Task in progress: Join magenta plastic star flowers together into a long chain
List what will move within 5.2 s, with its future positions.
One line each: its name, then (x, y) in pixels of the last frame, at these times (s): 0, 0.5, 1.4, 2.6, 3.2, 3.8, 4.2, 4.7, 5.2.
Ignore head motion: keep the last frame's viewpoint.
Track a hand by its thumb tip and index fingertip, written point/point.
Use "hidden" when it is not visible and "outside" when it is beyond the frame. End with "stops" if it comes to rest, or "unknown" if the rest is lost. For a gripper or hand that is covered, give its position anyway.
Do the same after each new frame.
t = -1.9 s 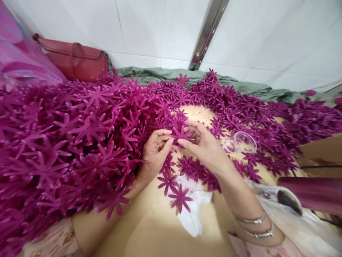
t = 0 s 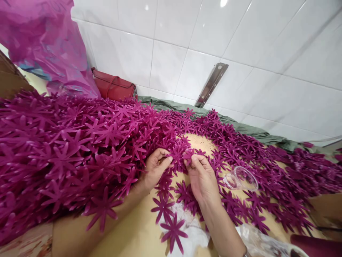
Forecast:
magenta plastic star flower: (189, 155) (197, 156) (193, 155) (194, 147) hidden hidden hidden hidden hidden
left hand: (177, 157)/(170, 157) (175, 154)/(168, 152) (175, 154)/(170, 157) (178, 159)/(173, 158) (179, 159)/(174, 161) (174, 157)/(167, 144) (177, 159)/(176, 155) (174, 156)/(171, 158) (174, 156)/(170, 155)
right hand: (192, 156)/(193, 158) (196, 154)/(195, 151) (193, 156)/(195, 158) (193, 157)/(196, 148) (187, 158)/(186, 159) (188, 157)/(197, 149) (182, 159)/(186, 156) (194, 155)/(195, 157) (192, 155)/(196, 156)

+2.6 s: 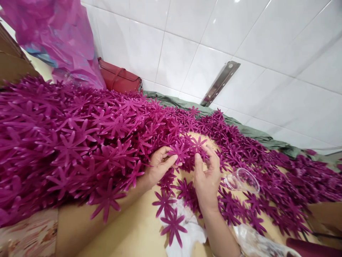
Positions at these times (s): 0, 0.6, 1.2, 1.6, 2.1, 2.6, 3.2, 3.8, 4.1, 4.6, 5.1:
left hand: (183, 156)/(177, 154) (184, 156)/(178, 157) (178, 154)/(172, 141) (181, 156)/(180, 152) (178, 153)/(174, 155) (179, 152)/(174, 151) (180, 159)/(176, 158) (176, 159)/(178, 157) (174, 156)/(176, 150) (172, 150)/(174, 148) (181, 160)/(181, 155)
right hand: (197, 155)/(200, 146) (192, 156)/(190, 156) (193, 155)/(201, 148) (186, 156)/(190, 153) (199, 153)/(199, 155) (196, 153)/(200, 154) (183, 157)/(184, 159) (183, 158)/(183, 157) (190, 156)/(193, 160) (199, 153)/(198, 154) (187, 156)/(184, 154)

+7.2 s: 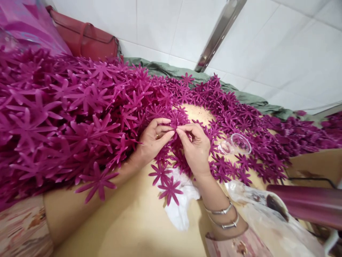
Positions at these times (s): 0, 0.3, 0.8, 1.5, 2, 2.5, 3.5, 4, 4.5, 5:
chain of magenta star flowers: (178, 123) (179, 124) (171, 124) (175, 128) (173, 123) (173, 123) (175, 125) (176, 126) (174, 124) (174, 123)
left hand: (175, 133)/(169, 123) (173, 132)/(171, 123) (170, 127)/(166, 122) (170, 129)/(164, 118) (171, 127)/(167, 125) (175, 128)/(169, 128) (176, 130)/(172, 133) (174, 129)/(171, 134) (172, 125)/(166, 129) (173, 127)/(169, 131)
right hand: (180, 130)/(177, 131) (184, 127)/(183, 129) (172, 135)/(171, 136) (189, 125)/(196, 120) (190, 125)/(196, 123) (180, 129)/(183, 122) (178, 131)/(178, 128) (186, 127)/(185, 127) (211, 119)/(192, 120) (180, 130)/(183, 122)

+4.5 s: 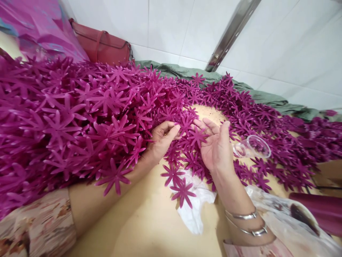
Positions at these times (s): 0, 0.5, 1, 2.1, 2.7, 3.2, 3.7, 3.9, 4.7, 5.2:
left hand: (184, 126)/(178, 130) (186, 127)/(180, 131) (188, 129)/(183, 131) (186, 128)/(182, 132) (189, 130)/(185, 135) (184, 126)/(178, 130) (190, 132)/(186, 132) (191, 131)/(186, 132) (186, 130)/(180, 134) (183, 129)/(176, 133)
right hand: (225, 119)/(204, 120) (193, 130)/(195, 123) (196, 129)/(194, 130) (191, 131)/(194, 122) (190, 132)/(187, 133) (208, 125)/(207, 126) (189, 132)/(188, 131) (191, 132)/(188, 134) (189, 132)/(191, 129) (199, 128)/(200, 131)

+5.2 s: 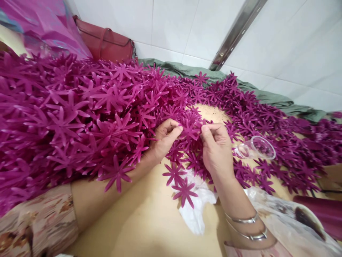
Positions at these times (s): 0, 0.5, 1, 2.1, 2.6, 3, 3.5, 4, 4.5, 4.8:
magenta plastic star flower: hidden hidden hidden hidden hidden (208, 125) (200, 129) hidden hidden hidden
left hand: (186, 127)/(179, 132) (188, 125)/(178, 129) (191, 127)/(182, 130) (194, 135)/(189, 132) (193, 130)/(186, 133) (185, 125)/(178, 126) (187, 123)/(179, 117) (189, 129)/(187, 131) (185, 126)/(180, 129) (180, 121)/(180, 112)
right hand: (202, 127)/(203, 130) (208, 124)/(209, 120) (192, 131)/(193, 126) (195, 130)/(195, 138) (197, 129)/(194, 141) (212, 126)/(208, 140) (199, 128)/(199, 131) (191, 131)/(194, 134) (204, 125)/(207, 125) (207, 125)/(211, 127)

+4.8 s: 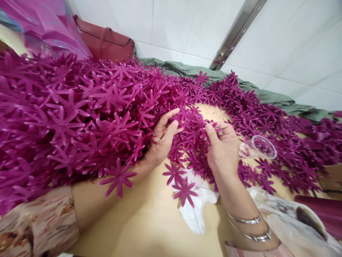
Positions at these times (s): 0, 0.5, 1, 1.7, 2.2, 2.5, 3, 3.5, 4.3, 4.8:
left hand: (181, 121)/(180, 112) (183, 127)/(185, 118) (185, 129)/(179, 114) (192, 136)/(192, 125) (190, 134)/(189, 133) (186, 128)/(183, 128) (182, 130)/(179, 121) (185, 130)/(182, 121) (191, 135)/(192, 129) (190, 135)/(190, 135)
right hand: (207, 124)/(212, 127) (198, 128)/(199, 119) (200, 128)/(200, 119) (195, 129)/(201, 127) (199, 128)/(205, 126) (209, 123)/(214, 123) (200, 127)/(207, 121) (194, 130)/(193, 128) (195, 131)/(194, 135) (191, 133)/(194, 138)

